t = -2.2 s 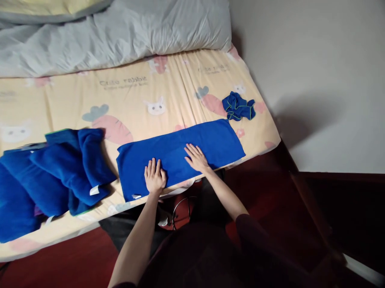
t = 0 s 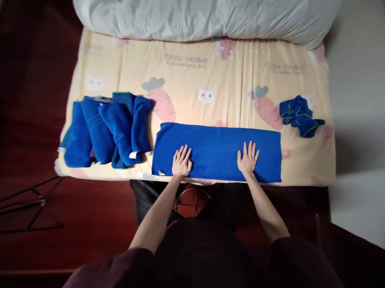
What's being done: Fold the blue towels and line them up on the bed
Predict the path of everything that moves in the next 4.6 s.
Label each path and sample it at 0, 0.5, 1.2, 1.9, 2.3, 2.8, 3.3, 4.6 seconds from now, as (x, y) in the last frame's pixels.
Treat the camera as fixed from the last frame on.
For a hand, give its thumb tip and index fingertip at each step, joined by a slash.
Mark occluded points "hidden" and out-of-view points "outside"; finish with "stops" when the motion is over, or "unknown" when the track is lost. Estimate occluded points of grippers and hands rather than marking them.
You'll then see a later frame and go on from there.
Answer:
left hand: (190, 160)/(192, 148) (176, 145)/(173, 133) (173, 132)/(169, 121) (174, 133)/(173, 122) (175, 134)/(173, 122) (174, 137)/(173, 126) (158, 187)/(152, 174) (191, 187)/(197, 182)
right hand: (240, 152)/(245, 142) (241, 153)/(246, 142) (241, 153)/(245, 142) (195, 147)/(197, 136) (257, 140)/(263, 133) (260, 151)/(266, 141) (276, 191)/(281, 184) (217, 180)/(218, 179)

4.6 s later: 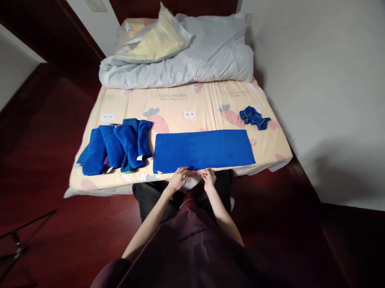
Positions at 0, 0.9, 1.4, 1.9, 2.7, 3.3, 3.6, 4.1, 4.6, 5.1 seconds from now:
blue towel: (203, 150) (202, 150) (202, 149) (204, 149) (231, 127) (209, 125) (190, 145) (178, 135) (180, 137) (186, 150)
left hand: (187, 175)/(191, 173) (205, 133)/(206, 132) (205, 131)/(205, 130) (205, 128)/(206, 126) unknown
right hand: (206, 168)/(207, 169) (206, 168)/(204, 167) (200, 169)/(200, 167) (209, 168)/(206, 168) (283, 137)/(280, 139) (286, 108)/(291, 102) (265, 128)/(271, 123) (214, 105)/(220, 104) (210, 148)/(211, 145) (206, 167)/(211, 163)

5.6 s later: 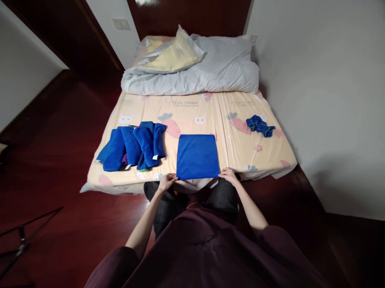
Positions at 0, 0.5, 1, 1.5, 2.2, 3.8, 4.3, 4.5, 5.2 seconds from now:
left hand: (179, 178)/(175, 176) (181, 153)/(176, 152) (180, 138)/(180, 138) (180, 133)/(181, 134) (180, 129)/(180, 128) (177, 187)/(177, 182) (178, 172)/(177, 171) stops
right hand: (217, 175)/(222, 173) (214, 155)/(219, 154) (211, 138)/(213, 139) (214, 136)/(213, 138) (209, 131)/(210, 130) (221, 174)/(221, 170) (217, 167)/(219, 166) (217, 167)/(218, 168) (214, 172)/(215, 167)

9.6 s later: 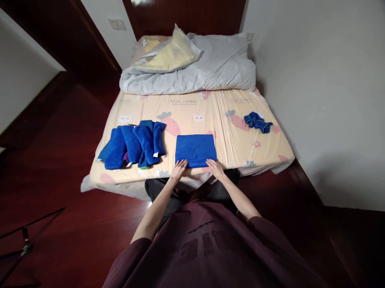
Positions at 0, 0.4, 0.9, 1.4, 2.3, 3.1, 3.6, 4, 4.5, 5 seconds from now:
left hand: (183, 169)/(189, 162) (181, 168)/(188, 163) (179, 164)/(178, 161) (179, 165)/(178, 163) (176, 164)/(175, 166) (177, 164)/(175, 162) (188, 171)/(190, 162) (185, 167)/(191, 161) (179, 166)/(186, 161) (177, 164)/(177, 161)
right hand: (211, 168)/(204, 161) (211, 165)/(205, 160) (213, 161)/(211, 158) (214, 163)/(215, 161) (213, 161)/(217, 164) (215, 160)/(215, 161) (203, 169)/(201, 162) (205, 167)/(201, 160) (214, 162)/(206, 158) (213, 161)/(212, 158)

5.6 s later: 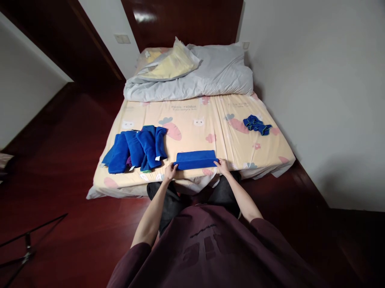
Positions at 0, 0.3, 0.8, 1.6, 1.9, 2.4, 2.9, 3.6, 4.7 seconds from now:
left hand: (177, 164)/(176, 167) (178, 164)/(176, 167) (178, 166)/(176, 166) (185, 170)/(188, 161) (183, 168)/(188, 161) (179, 171)/(180, 164) (177, 167)/(176, 165) (177, 165)/(176, 165) unknown
right hand: (214, 161)/(217, 164) (214, 161)/(216, 164) (212, 161)/(215, 163) (209, 167)/(204, 160) (211, 165)/(205, 159) (211, 166)/(208, 161) (212, 162)/(212, 160) (211, 162)/(213, 162) (203, 167)/(201, 161)

